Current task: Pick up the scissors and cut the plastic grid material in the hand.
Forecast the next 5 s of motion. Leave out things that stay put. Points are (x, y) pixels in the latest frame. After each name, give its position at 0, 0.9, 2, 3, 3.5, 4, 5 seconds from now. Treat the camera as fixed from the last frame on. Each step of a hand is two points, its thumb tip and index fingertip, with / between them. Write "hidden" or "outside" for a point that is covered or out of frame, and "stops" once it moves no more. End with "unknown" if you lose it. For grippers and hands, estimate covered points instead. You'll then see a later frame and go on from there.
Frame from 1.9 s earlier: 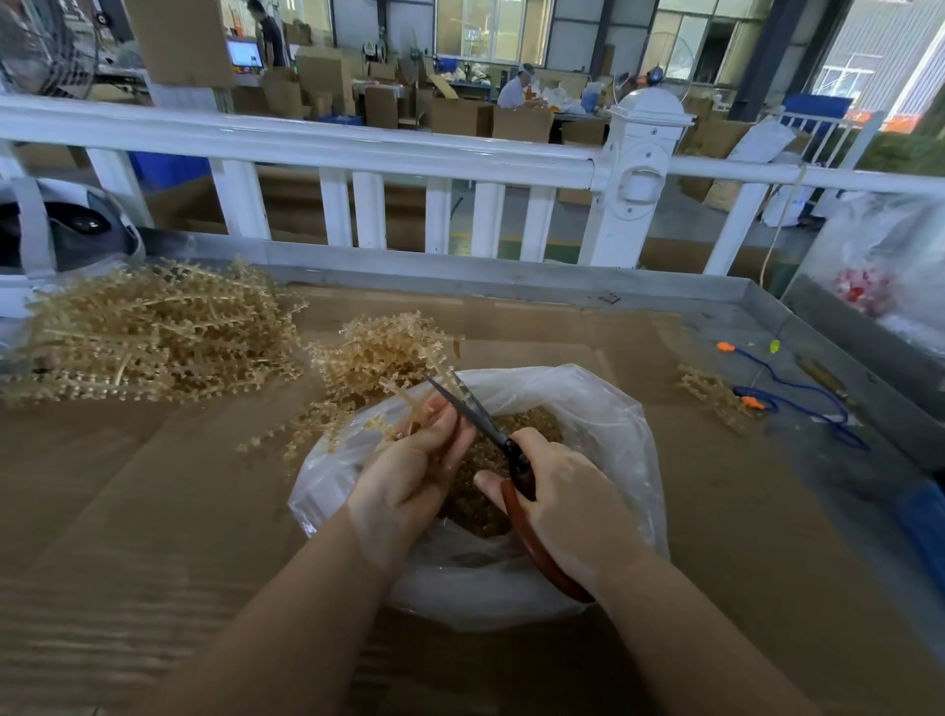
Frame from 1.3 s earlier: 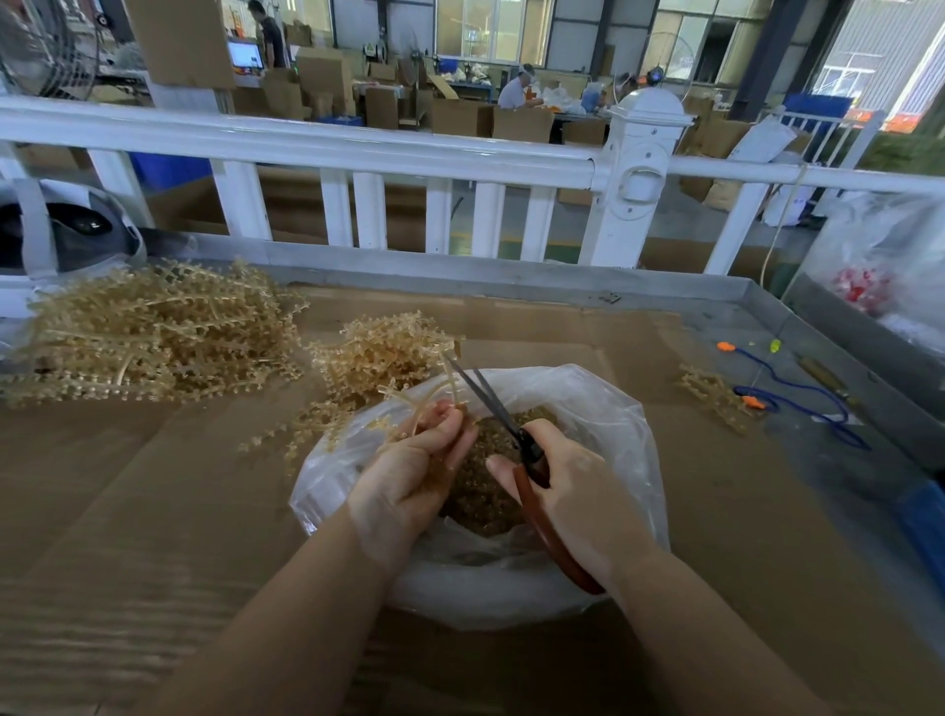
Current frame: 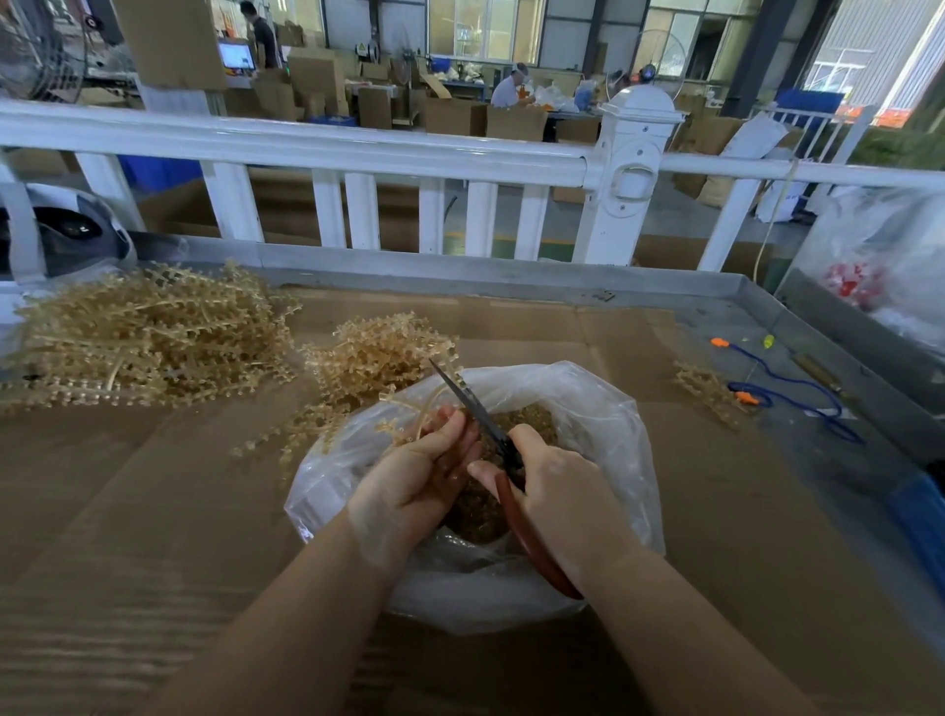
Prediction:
golden plastic grid sprig: (422, 406) (423, 408) (427, 401) (425, 421) (427, 422) (426, 424) (437, 427)
left hand: (468, 423)/(465, 413) (469, 419)/(460, 413) (458, 424)/(423, 389) (459, 424)/(457, 423) (465, 426)/(464, 429) (456, 424)/(453, 413) (446, 411)/(447, 411)
right hand: (471, 460)/(498, 458) (467, 470)/(498, 462) (479, 463)/(508, 463) (469, 478)/(502, 475) (469, 472)/(501, 471) (468, 481)/(501, 481) (468, 476)/(495, 474)

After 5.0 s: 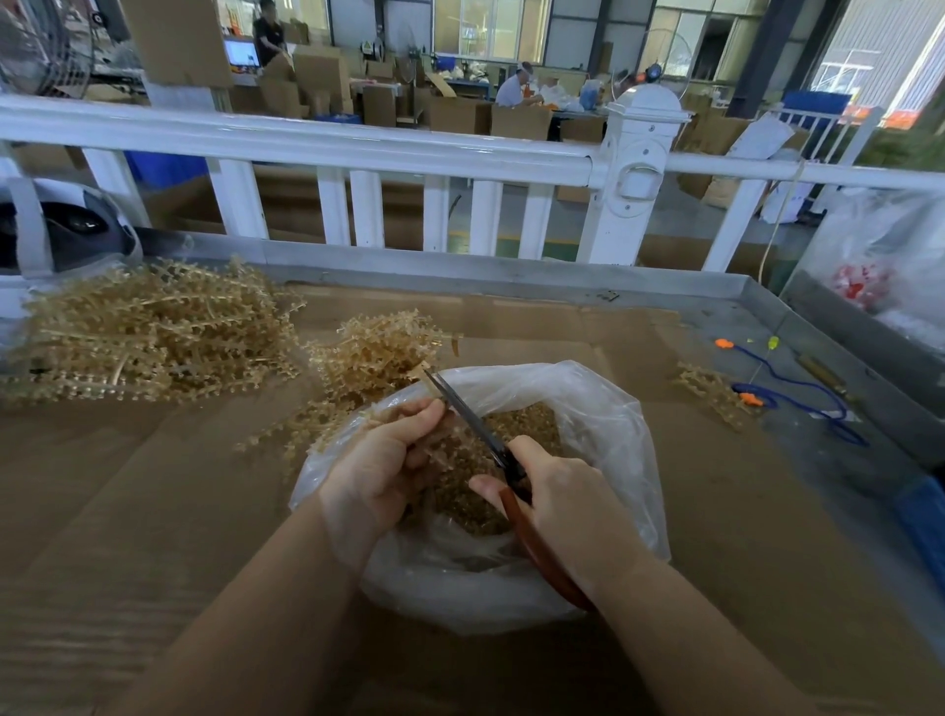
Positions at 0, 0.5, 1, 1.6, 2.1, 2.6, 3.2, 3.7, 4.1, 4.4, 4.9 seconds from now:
red-handled scissors: (505, 458) (503, 452) (506, 455) (513, 445) (507, 453) (508, 457) (505, 458) (506, 458) (506, 451) (509, 457) (533, 430)
golden plastic grid sprig: (440, 425) (441, 441) (447, 437) (452, 437) (454, 448) (449, 444) (446, 439) (445, 441) (454, 442) (454, 442) (451, 418)
left hand: (450, 409)/(451, 409) (463, 433)/(462, 434) (450, 405)/(460, 416) (442, 421)/(450, 419) (455, 431)/(467, 422) (452, 415)/(451, 413) (444, 405)/(452, 405) (448, 407)/(455, 421) (464, 421)/(468, 423) (464, 419)/(463, 425) (475, 431)/(494, 408)
right hand: (471, 474)/(498, 472) (466, 477)/(498, 470) (468, 471)/(507, 480) (476, 465)/(503, 469) (469, 468)/(499, 474) (469, 475)/(502, 476) (467, 480)/(498, 475) (468, 478)/(497, 472) (472, 472)/(496, 467) (473, 471)/(498, 468) (497, 442)/(517, 455)

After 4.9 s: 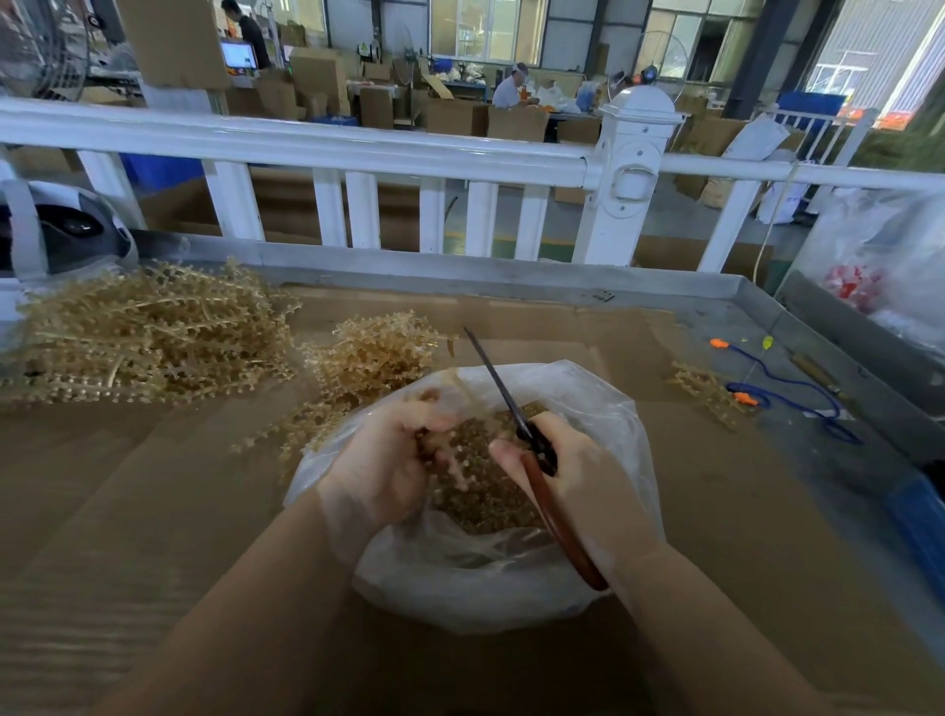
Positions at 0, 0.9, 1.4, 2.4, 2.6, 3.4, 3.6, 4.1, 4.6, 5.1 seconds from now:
red-handled scissors: (527, 430) (528, 409) (506, 440) (501, 446) (504, 444) (508, 452) (508, 453) (509, 453) (501, 449) (502, 449)
golden plastic grid sprig: (446, 418) (454, 384) (441, 384) (433, 389) (433, 389) (434, 393) (434, 392) (435, 392) stops
left hand: (469, 431)/(488, 407) (456, 397)/(444, 390) (446, 403)/(445, 391) (435, 411)/(433, 393) (440, 414)/(441, 396) (446, 414)/(443, 400) (446, 414)/(442, 399) (448, 417)/(445, 401) (454, 425)/(449, 415) (453, 421)/(450, 407)
right hand: (491, 441)/(512, 455) (498, 416)/(512, 416) (473, 464)/(492, 440) (471, 477)/(487, 440) (471, 471)/(490, 444) (472, 467)/(496, 449) (473, 469)/(498, 448) (474, 470)/(498, 444) (469, 463)/(491, 434) (469, 466)/(494, 446)

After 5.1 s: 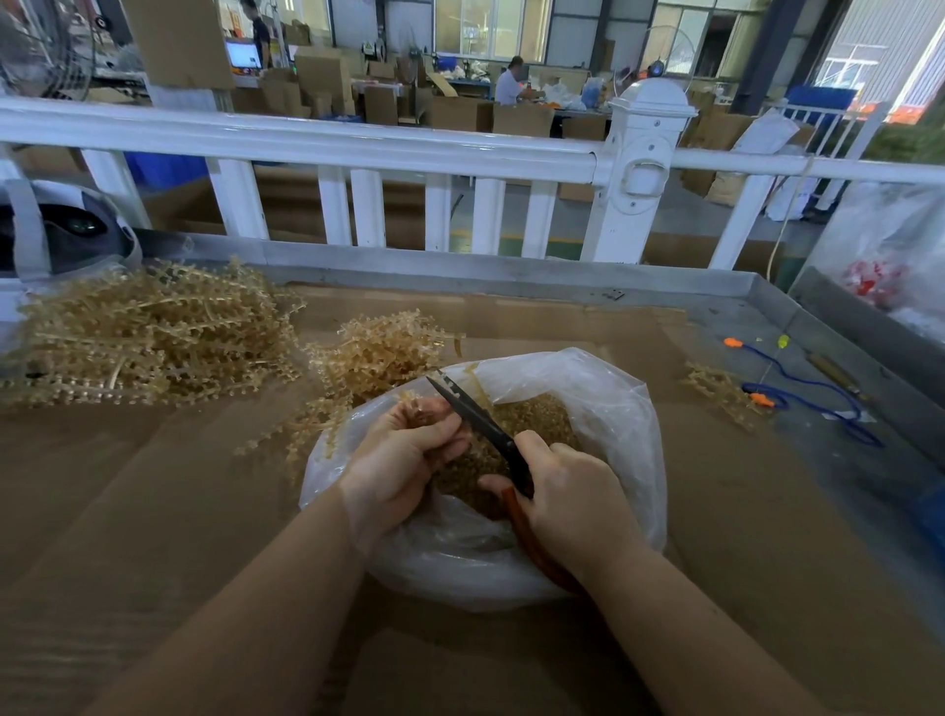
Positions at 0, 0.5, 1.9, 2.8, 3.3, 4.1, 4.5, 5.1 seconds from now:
red-handled scissors: (512, 453) (514, 449) (530, 424) (532, 426) (515, 439) (501, 446) stops
golden plastic grid sprig: (440, 402) (441, 402) (466, 405) (466, 399) (458, 401) (458, 407) stops
left hand: (462, 424)/(458, 410) (460, 420)/(466, 405) (456, 411)/(458, 403) (438, 395)/(430, 395) (437, 401)/(432, 396) (440, 409)/(445, 398) (454, 417)/(465, 411) (456, 413)/(466, 412)
right hand: (478, 471)/(504, 450) (481, 470)/(503, 449) (497, 444)/(513, 434) (506, 446)/(522, 418) (486, 458)/(500, 430) (470, 468)/(494, 436) (466, 458)/(488, 430) (467, 456)/(491, 432)

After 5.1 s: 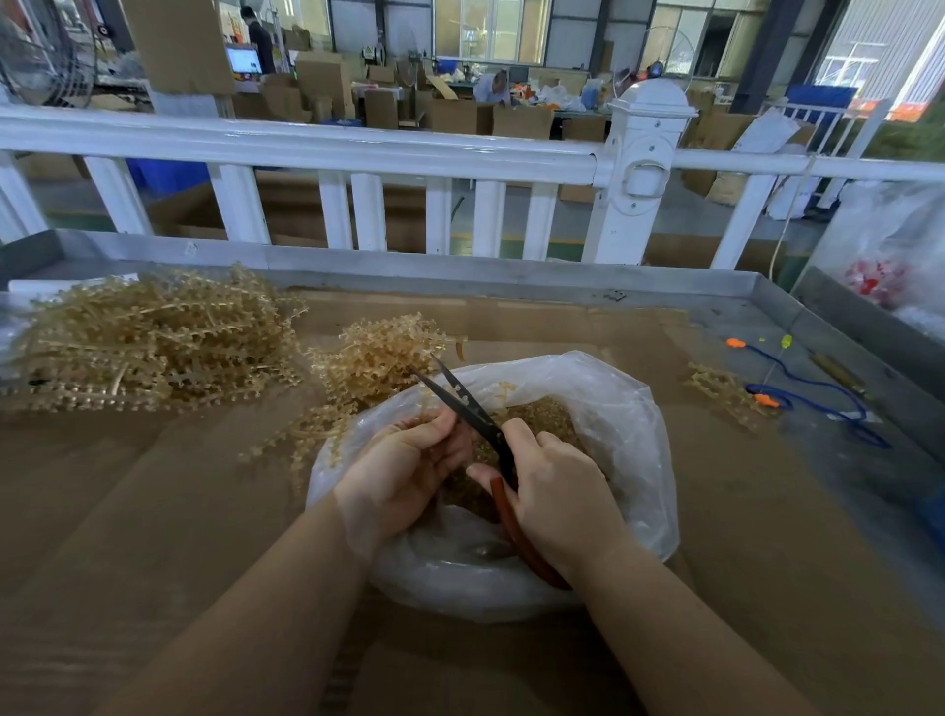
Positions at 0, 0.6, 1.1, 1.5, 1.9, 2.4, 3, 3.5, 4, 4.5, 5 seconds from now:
red-handled scissors: (501, 443) (502, 443) (504, 443) (522, 431) (528, 429) (527, 433) (517, 444) (508, 459) stops
golden plastic grid sprig: (467, 409) (468, 408) (464, 406) (467, 406) (471, 405) (470, 404) (459, 387) stops
left hand: (458, 416)/(468, 415) (462, 419)/(474, 422) (464, 418)/(469, 419) (468, 437)/(470, 415) (450, 420)/(473, 410) (435, 410)/(469, 401) (447, 416)/(442, 396) (431, 411)/(431, 397) (431, 412)/(429, 391) (440, 417)/(440, 391) (445, 416)/(445, 394)
right hand: (469, 459)/(493, 435) (468, 458)/(491, 430) (473, 456)/(496, 432) (486, 445)/(508, 444) (491, 441)/(513, 444) (491, 447)/(510, 443) (481, 468)/(498, 450) (475, 492)/(494, 454) (474, 491)/(492, 450) (475, 485)/(494, 455) (476, 480)/(500, 465)

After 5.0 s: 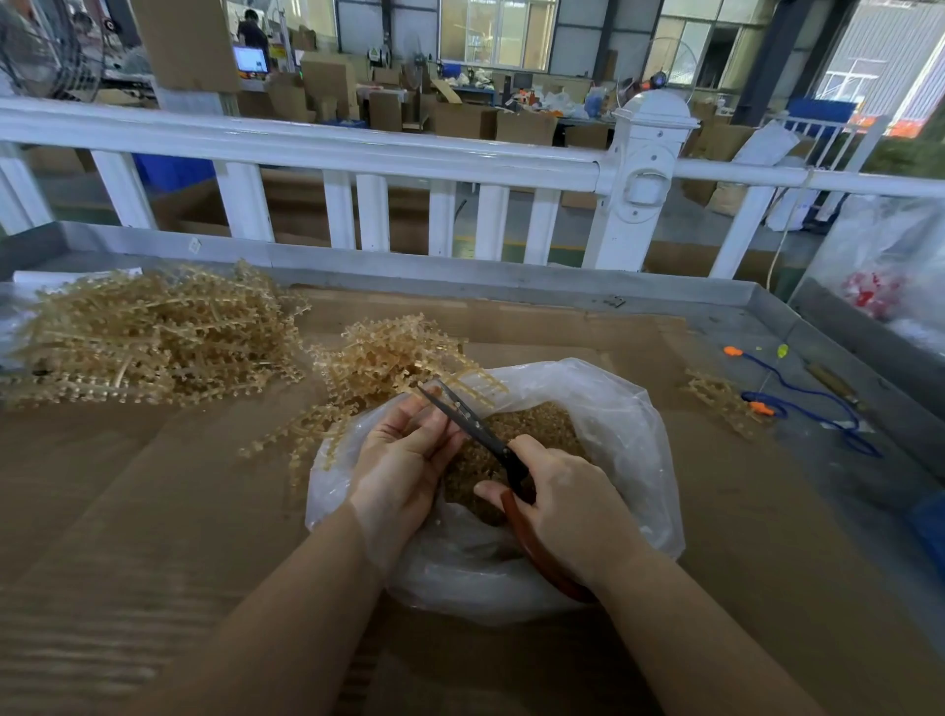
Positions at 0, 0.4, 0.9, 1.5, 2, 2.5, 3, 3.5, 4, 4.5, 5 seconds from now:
golden plastic grid sprig: (459, 385) (462, 386) (467, 389) (467, 391) (470, 391) (471, 392) (471, 391) (473, 393) (472, 394) (470, 391) (473, 407)
left hand: (445, 415)/(446, 394) (448, 416)/(449, 394) (449, 421)/(457, 404) (450, 423)/(459, 402) (452, 424)/(458, 404) (454, 425)/(459, 407) (455, 428)/(459, 410) (456, 426)/(462, 410) (456, 425)/(459, 409) (446, 420)/(454, 403) (446, 414)/(457, 411)

